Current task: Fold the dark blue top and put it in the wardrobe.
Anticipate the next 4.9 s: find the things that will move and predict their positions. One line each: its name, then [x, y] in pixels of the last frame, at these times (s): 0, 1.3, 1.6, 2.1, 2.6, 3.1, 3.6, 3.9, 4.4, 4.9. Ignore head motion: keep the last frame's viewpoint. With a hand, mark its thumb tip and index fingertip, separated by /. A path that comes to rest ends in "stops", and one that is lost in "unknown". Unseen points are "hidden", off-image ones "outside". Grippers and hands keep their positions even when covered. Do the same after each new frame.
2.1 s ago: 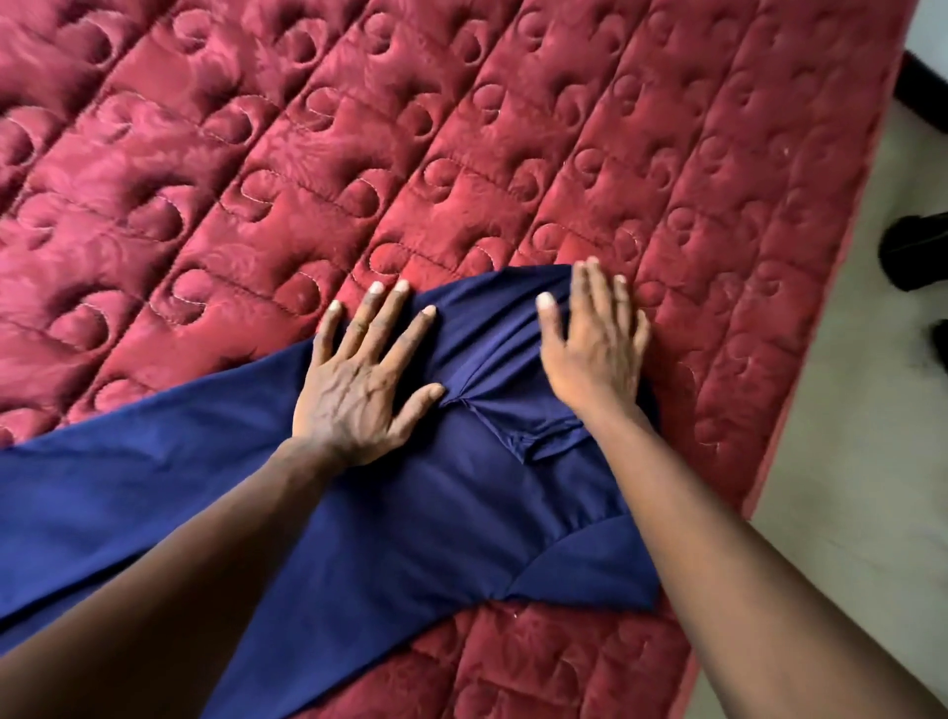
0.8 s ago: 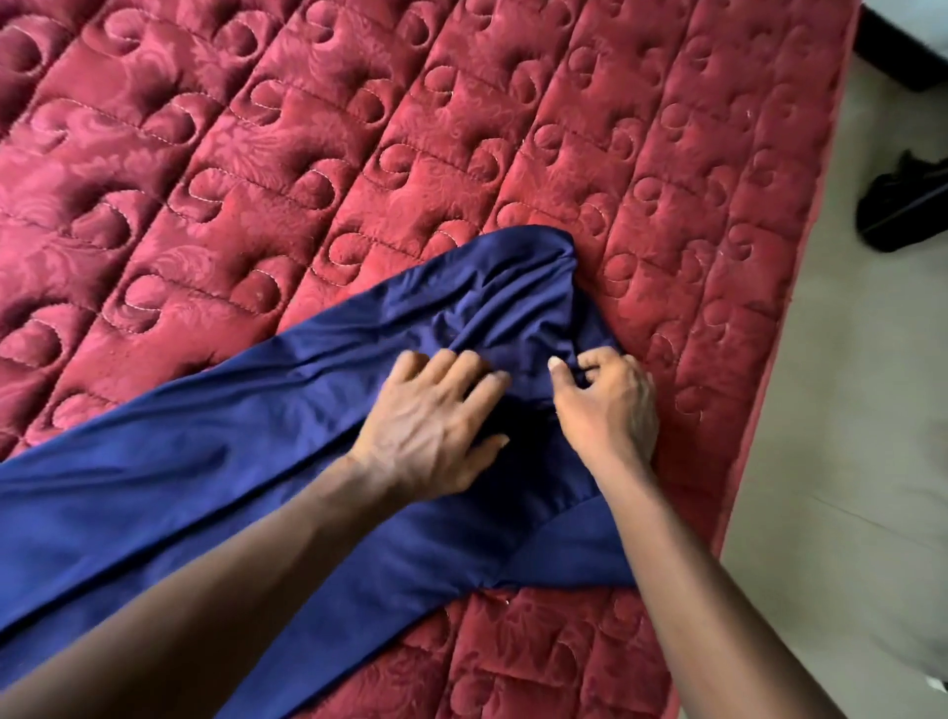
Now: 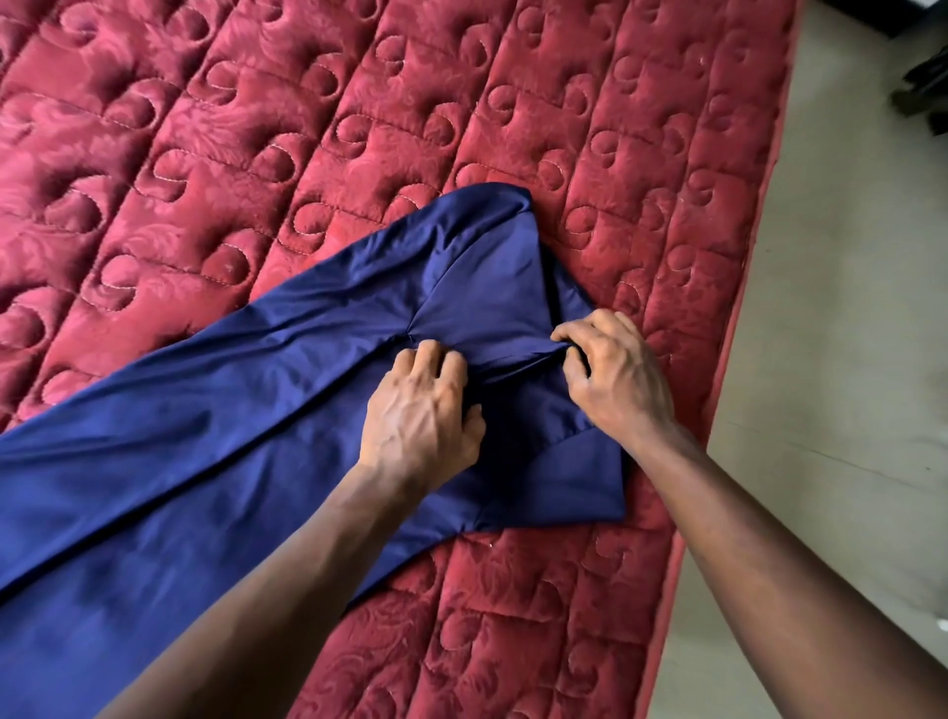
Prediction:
dark blue top: [304, 437] [317, 422] [331, 419] [328, 452] [284, 462] [269, 412] [273, 408] [252, 410] [241, 414] [249, 412]
left hand: [468, 412]/[448, 388] [444, 370]/[428, 307] [497, 521]/[477, 477] [392, 558]/[406, 507] [273, 609]/[290, 558] [161, 545]/[158, 485] outside outside outside [196, 493]/[160, 447]
right hand: [576, 352]/[559, 335] [536, 304]/[540, 246] [578, 422]/[615, 425] [603, 454]/[605, 458] [628, 413]/[641, 419] [359, 409]/[372, 348] [316, 486]/[326, 409] [290, 471]/[309, 402] [237, 440]/[252, 421] [297, 419]/[296, 372]

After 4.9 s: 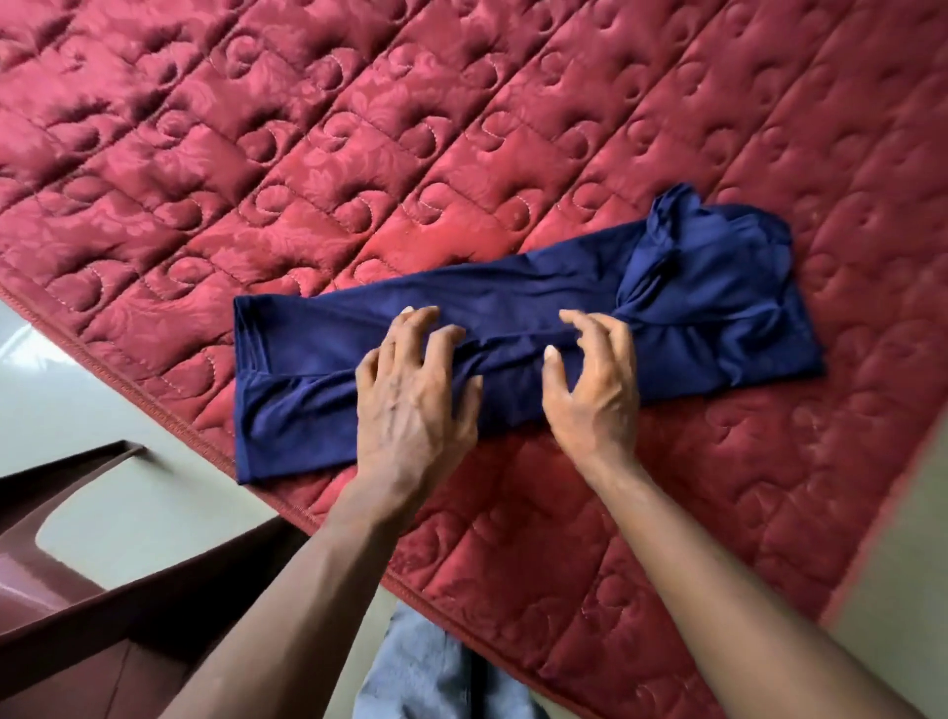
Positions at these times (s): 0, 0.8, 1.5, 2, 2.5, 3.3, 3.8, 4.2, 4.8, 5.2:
dark blue top: [526, 334] [506, 322] [530, 321] [536, 334] [550, 328] [619, 315] [615, 316] [606, 310] [633, 302] [622, 305]
left hand: [472, 383]/[455, 337] [660, 248]/[629, 229] [656, 340]/[691, 324] [560, 330]/[529, 259] [313, 355]/[243, 359] [567, 350]/[529, 334] [452, 336]/[411, 341] [416, 347]/[418, 352] [605, 299]/[573, 282] [534, 344]/[475, 351]
right hand: [553, 354]/[566, 315] [638, 300]/[708, 273] [723, 264]/[710, 285] [646, 341]/[667, 290] [448, 420]/[469, 355] [554, 304]/[538, 314] [538, 344]/[544, 308] [448, 340]/[468, 303] [595, 276]/[535, 313] [596, 352]/[615, 307]

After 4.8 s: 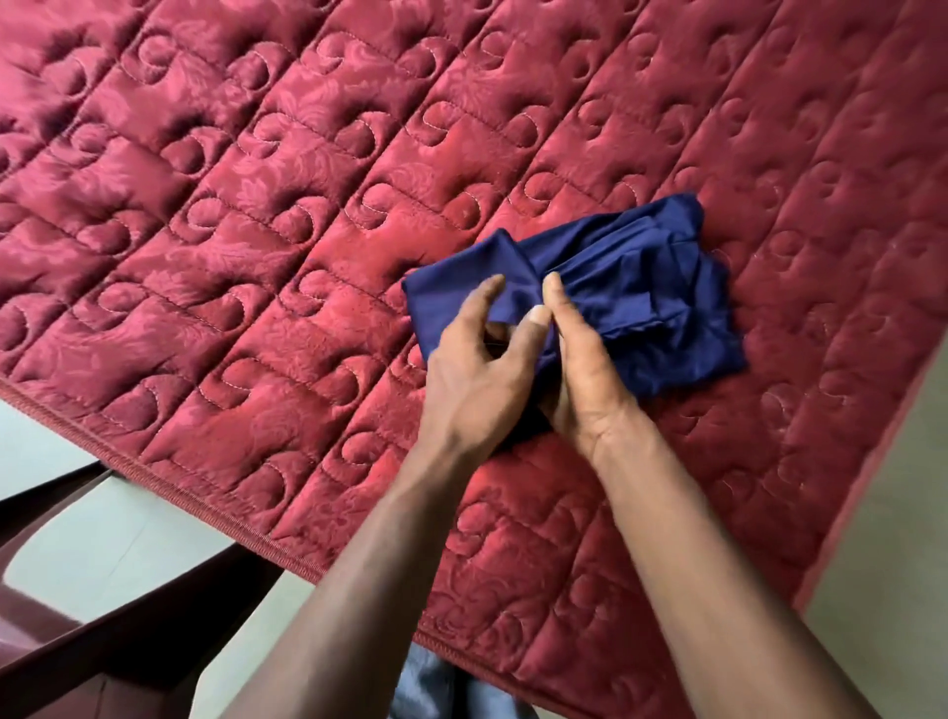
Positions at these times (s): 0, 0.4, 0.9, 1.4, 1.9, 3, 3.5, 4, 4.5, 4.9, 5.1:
dark blue top: [578, 304] [575, 304] [513, 340] [576, 328] [566, 336] [637, 370] hidden hidden hidden hidden hidden
left hand: [544, 307]/[517, 286] [485, 350]/[430, 359] [430, 375]/[416, 363] [562, 288]/[544, 271] [592, 240]/[573, 241] [615, 498]/[538, 314] unknown
right hand: [536, 280]/[484, 319] [551, 353]/[567, 306] [489, 402]/[483, 369] [614, 349]/[618, 337] [646, 381]/[652, 380] [581, 372]/[569, 370] unknown

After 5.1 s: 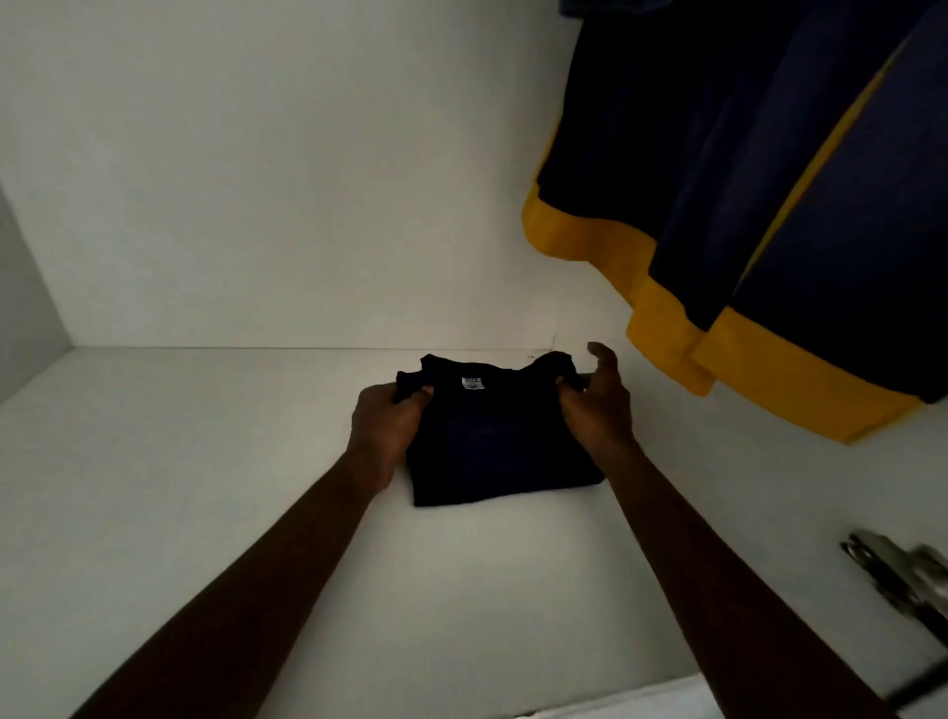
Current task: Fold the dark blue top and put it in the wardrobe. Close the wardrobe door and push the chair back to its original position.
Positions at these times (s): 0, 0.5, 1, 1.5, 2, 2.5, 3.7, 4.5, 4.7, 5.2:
dark blue top: [496, 430] [515, 387] [511, 390] [511, 390] [511, 390] [511, 390] hidden hidden hidden hidden
left hand: [431, 388]/[433, 392] [442, 391]/[427, 374] [458, 407]/[442, 390] outside/[665, 672] unknown
right hand: [557, 378]/[585, 346] [479, 400]/[500, 372] [512, 424]/[543, 389] outside unknown

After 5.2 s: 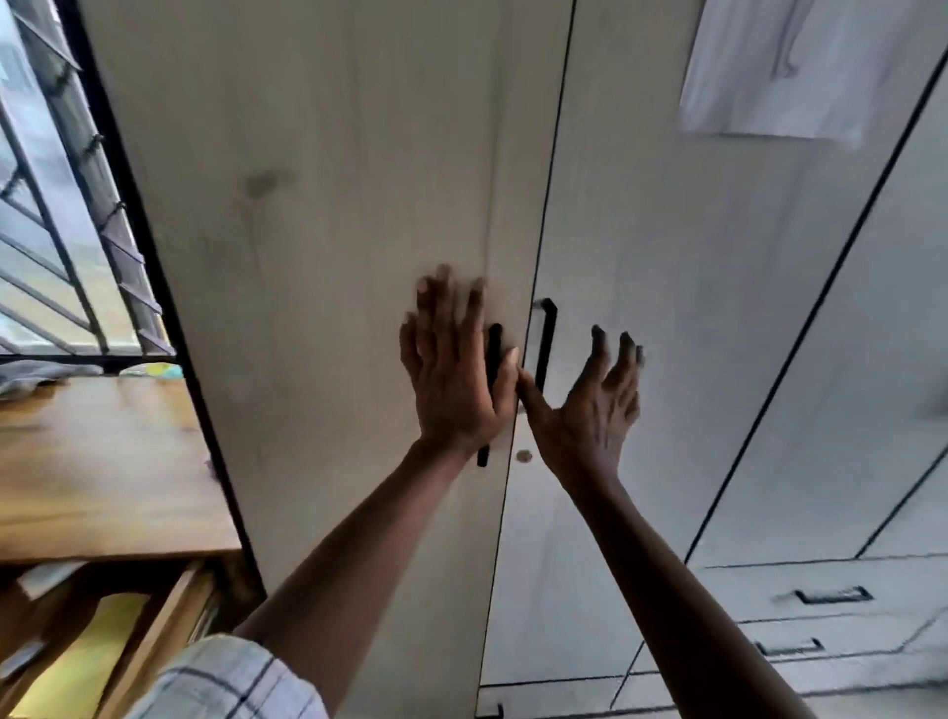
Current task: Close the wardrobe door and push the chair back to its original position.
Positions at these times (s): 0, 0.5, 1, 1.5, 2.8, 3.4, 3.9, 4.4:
pale wardrobe door with paper sheet: [689, 282] [674, 298] [646, 336] [646, 336] hidden hidden hidden hidden
plain pale wardrobe door: [341, 297] [392, 304] [472, 444] hidden hidden hidden hidden hidden
left hand: [508, 344]/[471, 282] [504, 308]/[479, 266] [658, 460]/[646, 403] outside outside outside outside outside
right hand: [520, 368]/[601, 332] [506, 359]/[581, 319] [642, 513]/[683, 479] outside outside outside outside outside

